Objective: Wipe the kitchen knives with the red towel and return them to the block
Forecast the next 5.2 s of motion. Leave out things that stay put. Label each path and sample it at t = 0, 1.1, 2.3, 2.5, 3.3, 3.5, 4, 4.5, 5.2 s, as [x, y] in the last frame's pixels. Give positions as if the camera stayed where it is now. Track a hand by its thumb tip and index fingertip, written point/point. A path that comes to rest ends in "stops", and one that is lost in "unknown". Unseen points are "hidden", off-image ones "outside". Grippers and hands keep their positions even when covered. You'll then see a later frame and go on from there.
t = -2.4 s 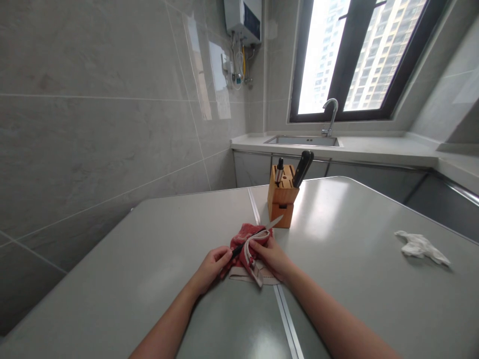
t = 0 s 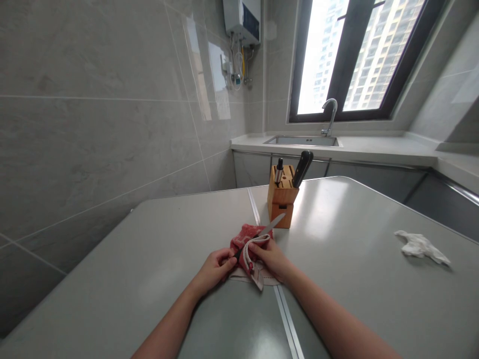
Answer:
left hand: [238, 258]/[234, 266] [239, 259]/[235, 263] [241, 266]/[233, 267] [241, 267]/[232, 267] [239, 259]/[232, 264] [237, 257]/[231, 265] [231, 249]/[231, 265] [236, 256]/[236, 258] [233, 251]/[236, 264]
right hand: [250, 244]/[249, 245] [250, 244]/[251, 245] [248, 248]/[247, 246] [245, 253]/[243, 247] [247, 245]/[248, 248] [248, 244]/[249, 247] [251, 242]/[249, 243] stops

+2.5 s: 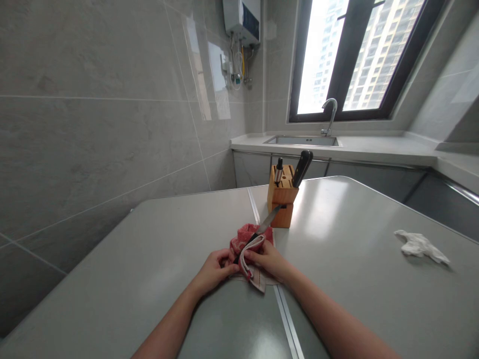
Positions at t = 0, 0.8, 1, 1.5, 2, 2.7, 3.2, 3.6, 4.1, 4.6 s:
left hand: [241, 267]/[232, 267] [239, 258]/[231, 264] [237, 256]/[231, 265] [231, 249]/[231, 265] [236, 256]/[236, 258] [232, 251]/[236, 264] [232, 252]/[234, 265] [232, 251]/[236, 265] [235, 254]/[238, 265] [237, 257]/[236, 268]
right hand: [245, 253]/[243, 247] [247, 245]/[248, 248] [248, 244]/[248, 247] [251, 242]/[249, 243] [250, 241]/[248, 238] [252, 239]/[250, 238] [254, 237]/[250, 236] unknown

